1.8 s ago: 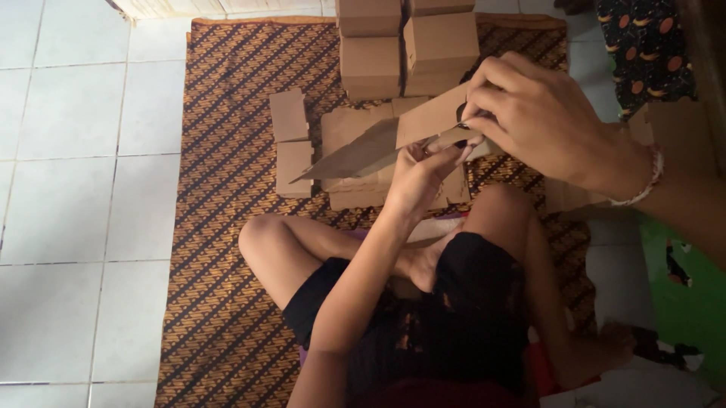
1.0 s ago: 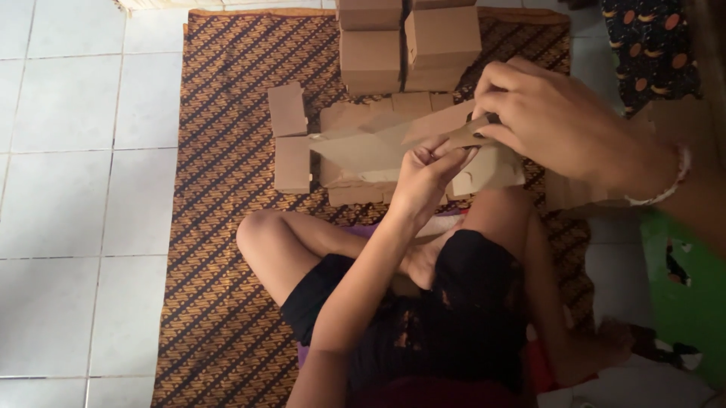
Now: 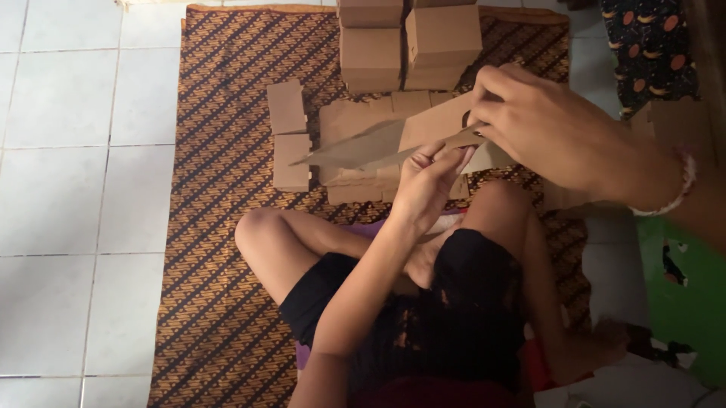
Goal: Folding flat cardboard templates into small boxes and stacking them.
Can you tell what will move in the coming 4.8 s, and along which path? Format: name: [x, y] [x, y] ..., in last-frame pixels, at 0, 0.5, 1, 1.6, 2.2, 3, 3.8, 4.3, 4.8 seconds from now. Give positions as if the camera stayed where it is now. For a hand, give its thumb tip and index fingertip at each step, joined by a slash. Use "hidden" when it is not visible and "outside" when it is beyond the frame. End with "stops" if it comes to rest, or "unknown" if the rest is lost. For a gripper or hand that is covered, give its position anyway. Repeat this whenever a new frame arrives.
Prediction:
brown cardboard box template with scalloped lid: [422, 134] [425, 142] [422, 138] [425, 141] [430, 138] [444, 147] [446, 146] [441, 143] [428, 133]
left hand: [453, 156]/[450, 144] [463, 163]/[474, 151] [462, 163]/[466, 161] [459, 163]/[469, 157] [448, 159]/[463, 161] [450, 195]/[450, 171] [348, 134]/[417, 150] [369, 145]/[392, 143] [370, 136]/[385, 131]
right hand: [486, 128]/[481, 125] [504, 134]/[496, 131] [505, 130]/[488, 127] [493, 143]/[492, 140] [495, 145]/[488, 140] [442, 162]/[426, 157] [454, 137]/[446, 144] [469, 120]/[461, 129] [464, 114]/[461, 124]

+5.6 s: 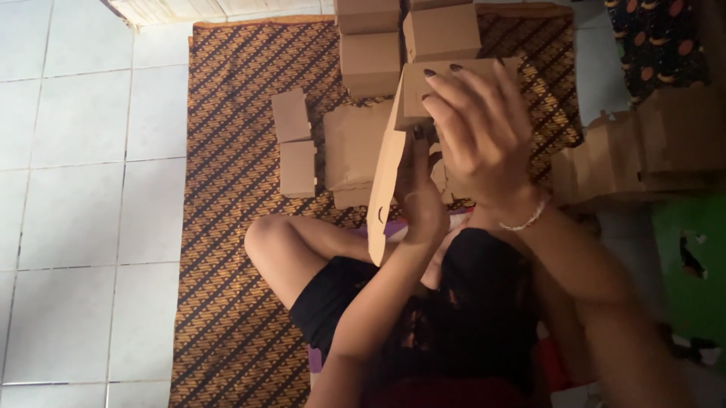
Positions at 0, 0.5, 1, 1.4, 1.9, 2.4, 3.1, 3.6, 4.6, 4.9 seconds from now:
brown cardboard box template with scalloped lid: [417, 122] [410, 127] [407, 129] [407, 131] [406, 134] [404, 137] [403, 136] [410, 134] [384, 109] [366, 107]
left hand: [420, 142]/[424, 127] [428, 144]/[427, 123] [425, 151]/[427, 133] [414, 150]/[424, 141] [422, 153]/[425, 135] [419, 164]/[424, 148] [421, 154]/[431, 145] [427, 161]/[434, 147] [344, 115]/[354, 108] [293, 132]/[309, 124]
right hand: [431, 93]/[429, 97] [433, 113]/[433, 111] [430, 116]/[431, 113] [429, 118]/[429, 115] [430, 122]/[431, 116] [426, 126]/[428, 121] [430, 128]/[433, 128] [425, 128]/[430, 129] [437, 165]/[412, 163] [504, 133]/[525, 99]

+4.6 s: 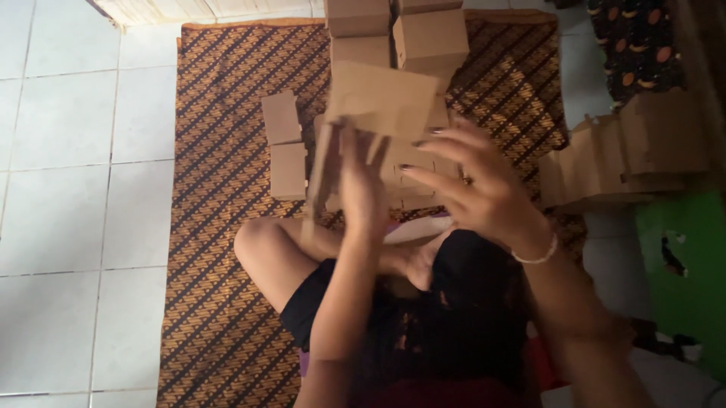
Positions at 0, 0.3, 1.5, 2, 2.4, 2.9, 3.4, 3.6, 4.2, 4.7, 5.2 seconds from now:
brown cardboard box template with scalloped lid: [379, 113] [361, 111] [371, 135] [382, 127] [392, 129] [395, 124] [421, 111] [405, 105] [392, 117] [383, 113] [379, 113]
left hand: [340, 119]/[348, 112] [287, 136]/[304, 128] [325, 163]/[334, 141] [414, 155]/[397, 133] [446, 153]/[421, 136] [436, 136]/[430, 158] [440, 112]/[423, 107] [415, 117]/[394, 116] [418, 124]/[398, 108] [396, 127]/[402, 117] [442, 164]/[417, 110]
right hand: [433, 169]/[408, 168] [499, 138]/[519, 104] [458, 118]/[476, 84] [457, 115]/[479, 87] [469, 117]/[486, 88] [486, 116]/[500, 89] [506, 97]/[510, 86] [488, 111]/[479, 100] [449, 141]/[453, 130] [422, 141]/[432, 114] [430, 119]/[434, 106]

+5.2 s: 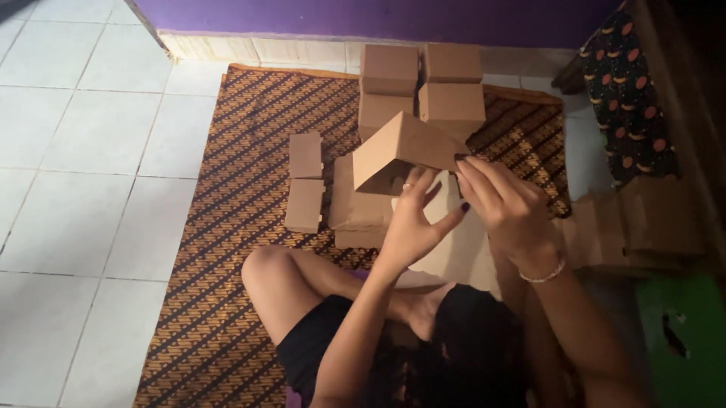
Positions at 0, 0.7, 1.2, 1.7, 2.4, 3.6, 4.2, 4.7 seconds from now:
brown cardboard box template with scalloped lid: [411, 156] [409, 157] [410, 163] [414, 165] [418, 164] [421, 158] [403, 152] [368, 153]
left hand: [462, 210]/[444, 159] [448, 190]/[447, 176] [438, 184]/[445, 173] [439, 186]/[447, 173] [454, 192]/[448, 171] [445, 192]/[437, 172] [421, 167]/[416, 169] [413, 158]/[407, 164]
right hand: [458, 168]/[463, 157] [470, 161]/[469, 160] [460, 166]/[460, 168] [459, 168]/[458, 168] [456, 172]/[458, 171] [452, 176]/[455, 181] [451, 175]/[433, 164] [461, 206]/[455, 189]

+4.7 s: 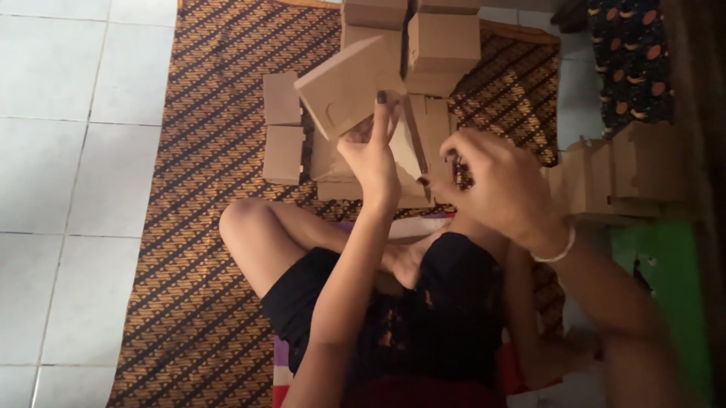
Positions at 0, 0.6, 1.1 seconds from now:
brown cardboard box template with scalloped lid: [354, 96] [346, 101] [384, 117]
left hand: [405, 102]/[396, 110] [388, 102]/[375, 103] [407, 111]/[403, 113]
right hand: [456, 156]/[449, 137] [446, 147]/[449, 145] [441, 152]/[451, 153]

